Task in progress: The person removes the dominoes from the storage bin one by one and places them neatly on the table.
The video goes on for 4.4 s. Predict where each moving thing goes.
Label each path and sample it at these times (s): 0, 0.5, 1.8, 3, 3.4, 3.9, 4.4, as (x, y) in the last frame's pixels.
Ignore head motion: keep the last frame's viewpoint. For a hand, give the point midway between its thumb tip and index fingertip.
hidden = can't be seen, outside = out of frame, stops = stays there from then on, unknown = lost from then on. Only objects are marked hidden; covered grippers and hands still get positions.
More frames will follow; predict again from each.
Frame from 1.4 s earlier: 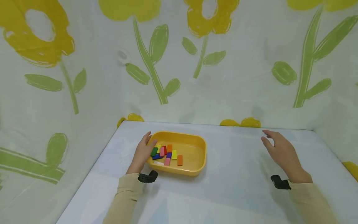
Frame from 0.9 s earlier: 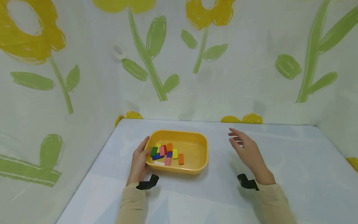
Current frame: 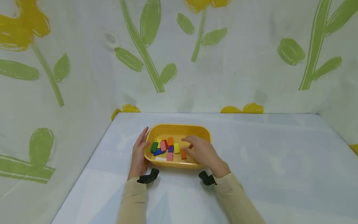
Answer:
orange domino: (183, 154) (182, 154) (181, 157) (186, 134) (197, 129) (212, 125) (222, 128)
right hand: (182, 147) (182, 157) (181, 160) (186, 134) (198, 129) (215, 127) (223, 127)

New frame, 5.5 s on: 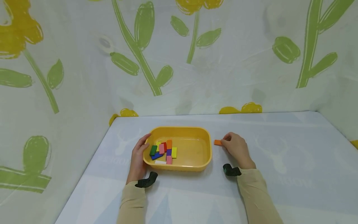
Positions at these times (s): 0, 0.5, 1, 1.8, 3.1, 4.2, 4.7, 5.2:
right hand: (223, 141) (218, 143) (218, 143) (217, 143) (188, 139) (164, 159) (163, 162) (168, 161)

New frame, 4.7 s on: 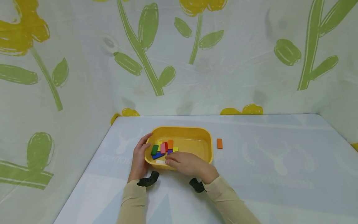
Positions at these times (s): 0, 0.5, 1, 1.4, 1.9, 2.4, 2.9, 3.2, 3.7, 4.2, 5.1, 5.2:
pink domino: hidden (170, 159) (169, 160) (168, 160) (169, 161) (171, 160) (175, 152) (181, 145) (197, 137) (210, 133) (227, 138) (228, 139)
right hand: (164, 161) (169, 160) (168, 162) (168, 162) (169, 162) (169, 161) (173, 151) (178, 142) (195, 134) (209, 129) (228, 134) (229, 135)

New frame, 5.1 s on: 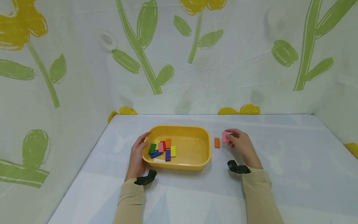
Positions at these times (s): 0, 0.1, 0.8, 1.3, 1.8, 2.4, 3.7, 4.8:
right hand: (225, 133) (226, 134) (225, 138) (223, 140) (222, 144) (222, 143) (194, 132) (169, 152)

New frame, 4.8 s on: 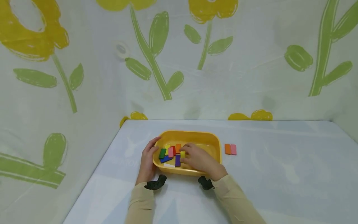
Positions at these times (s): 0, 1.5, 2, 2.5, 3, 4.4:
yellow domino: (183, 155) (185, 161) (181, 154) (188, 149) (222, 142) (242, 149)
right hand: (179, 156) (182, 164) (178, 157) (187, 153) (221, 143) (242, 149)

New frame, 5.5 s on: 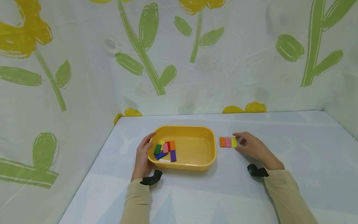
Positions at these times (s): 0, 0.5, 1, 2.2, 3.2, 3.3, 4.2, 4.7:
right hand: (235, 142) (234, 142) (235, 135) (200, 145) (172, 154) (169, 155) (165, 158) (166, 160)

